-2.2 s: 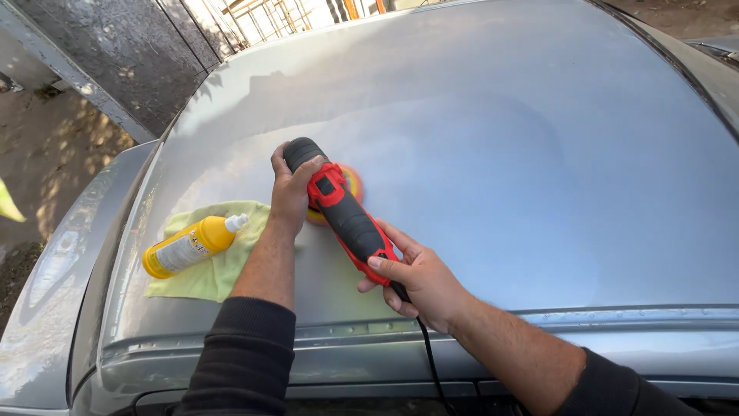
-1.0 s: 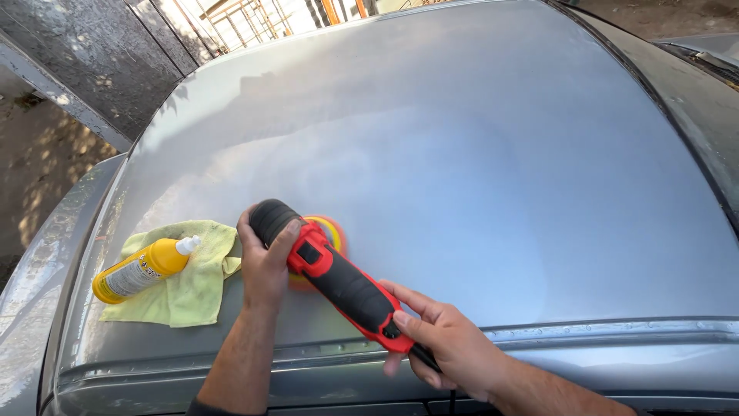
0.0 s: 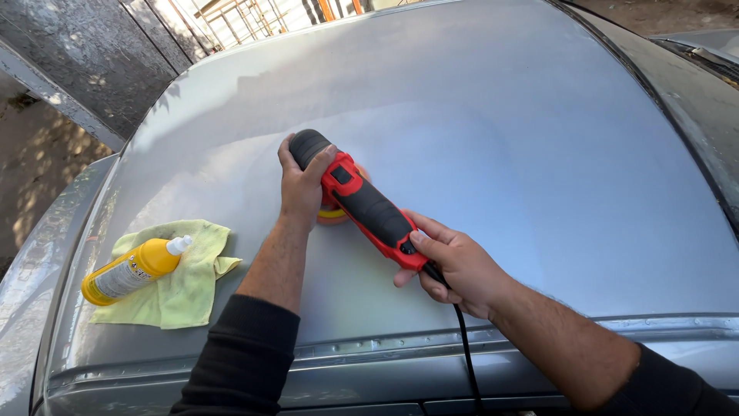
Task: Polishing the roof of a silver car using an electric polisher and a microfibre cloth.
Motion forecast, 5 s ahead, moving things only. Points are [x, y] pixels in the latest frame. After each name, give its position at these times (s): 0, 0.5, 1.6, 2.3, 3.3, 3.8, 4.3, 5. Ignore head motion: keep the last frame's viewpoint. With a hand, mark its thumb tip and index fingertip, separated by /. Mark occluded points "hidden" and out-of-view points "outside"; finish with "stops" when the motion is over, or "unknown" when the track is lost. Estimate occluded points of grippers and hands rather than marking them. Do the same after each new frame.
red and black electric polisher: [354, 196] [360, 138] [417, 355] [457, 220] [482, 225] [540, 352] [558, 260] [480, 134]
left hand: [328, 150]/[294, 136] [345, 96]/[311, 84] [381, 305]/[328, 264] [430, 169]/[384, 141] [460, 169]/[422, 136] [505, 295]/[449, 246] [543, 202]/[488, 159] [475, 84]/[434, 63]
right hand: [417, 233]/[400, 214] [404, 177]/[393, 161] [516, 410]/[482, 366] [538, 275]/[507, 248] [565, 286]/[532, 256] outside/[596, 379] [653, 333]/[607, 298] [535, 185]/[517, 168]

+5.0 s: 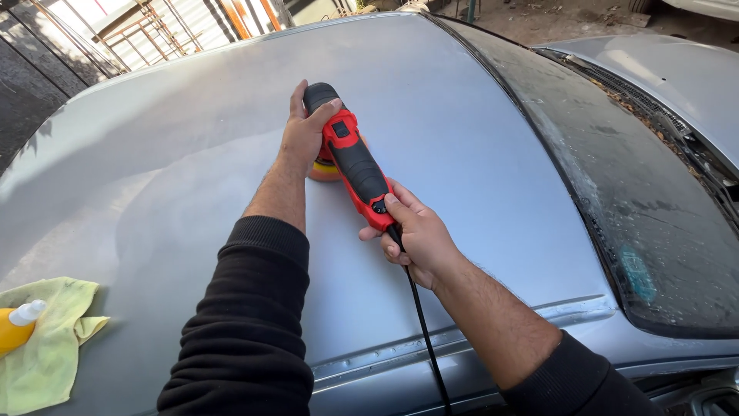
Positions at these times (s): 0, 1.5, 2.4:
red and black electric polisher: [348, 150] outside outside
left hand: [337, 103]/[304, 83] outside/[305, 385] outside
right hand: [394, 197]/[384, 181] outside outside

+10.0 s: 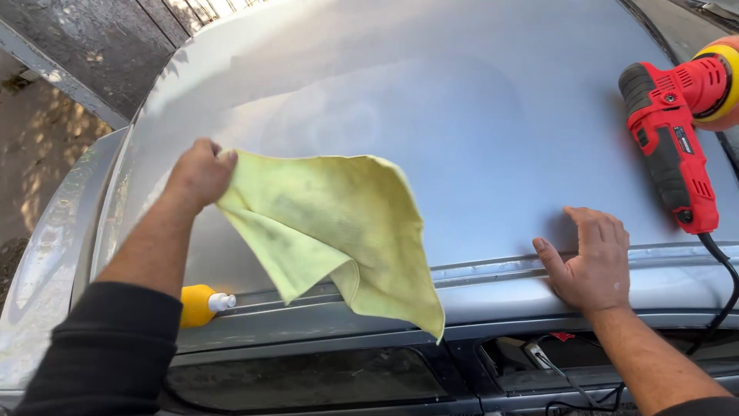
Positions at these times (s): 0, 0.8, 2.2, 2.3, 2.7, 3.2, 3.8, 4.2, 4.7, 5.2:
light yellow microfibre cloth: [335, 231] [340, 253] [286, 138] [302, 127] [436, 100] [295, 132] [455, 100] [240, 144] [423, 135] [402, 129]
left hand: [234, 150]/[215, 150] [281, 318]/[279, 293] [302, 109]/[270, 99] [326, 97]/[298, 85] [484, 82]/[463, 56] [296, 111]/[281, 94] [465, 89]/[463, 62] [278, 109]/[258, 104] [439, 128]/[435, 100] [444, 129]/[432, 106]
right hand: [537, 242]/[569, 212] [538, 239]/[571, 220] [532, 274]/[559, 246] [529, 272]/[556, 245] [529, 279]/[563, 237] [537, 258]/[578, 205] [527, 262]/[573, 204] [522, 257]/[571, 199] [533, 261]/[585, 201] [528, 261]/[581, 198]

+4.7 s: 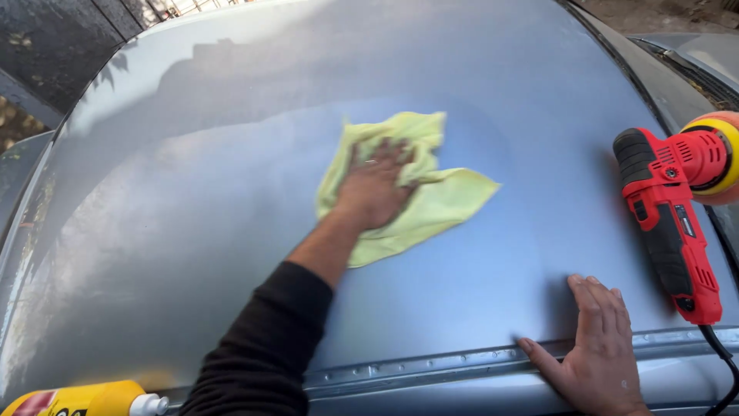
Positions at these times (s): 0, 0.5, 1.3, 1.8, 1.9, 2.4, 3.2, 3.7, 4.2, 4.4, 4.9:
light yellow microfibre cloth: [398, 188] [375, 178] [476, 250] [291, 209] [421, 217] [175, 276] [328, 299] [260, 337] [249, 332] [250, 318] [228, 322]
left hand: [416, 184]/[412, 150] [421, 181]/[407, 153] [480, 274]/[493, 233] [328, 196]/[308, 169] [463, 228]/[448, 185] [234, 233]/[203, 208] [370, 311]/[357, 267] [270, 310]/[207, 299] [282, 313]/[232, 282] [260, 289]/[205, 281] [228, 290]/[164, 300]
right hand: [522, 342]/[577, 280] [517, 346]/[574, 279] [506, 348]/[556, 281] [500, 347]/[556, 279] [504, 343]/[558, 275] [503, 342]/[562, 272] [503, 348]/[556, 278] [506, 346]/[561, 280] [502, 349]/[552, 280] [503, 349]/[561, 283] [498, 341]/[556, 276]

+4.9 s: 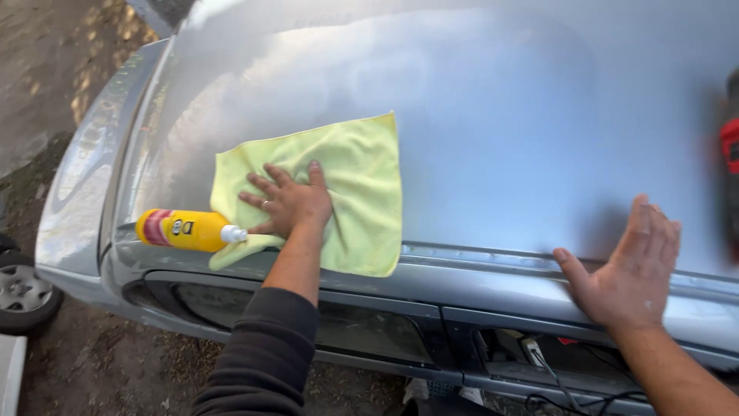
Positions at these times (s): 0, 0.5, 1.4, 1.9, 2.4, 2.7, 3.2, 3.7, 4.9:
light yellow microfibre cloth: [314, 194] [517, 225] [445, 201] [550, 203] [320, 106] [562, 155] [444, 200] [481, 243] [585, 205]
left hand: [319, 165]/[267, 165] [549, 249]/[542, 187] [477, 248]/[492, 194] [618, 236]/[630, 188] [335, 84]/[316, 63] [604, 180]/[597, 131] [502, 222]/[503, 177] [505, 281]/[548, 239] [648, 256]/[666, 205]
right hand: [558, 253]/[641, 199] [584, 252]/[661, 201] [596, 250]/[668, 194] [614, 260]/[689, 201] [616, 256]/[706, 200] [623, 266]/[708, 205] [637, 278]/[720, 212] [633, 275]/[718, 208] [620, 266]/[697, 206]

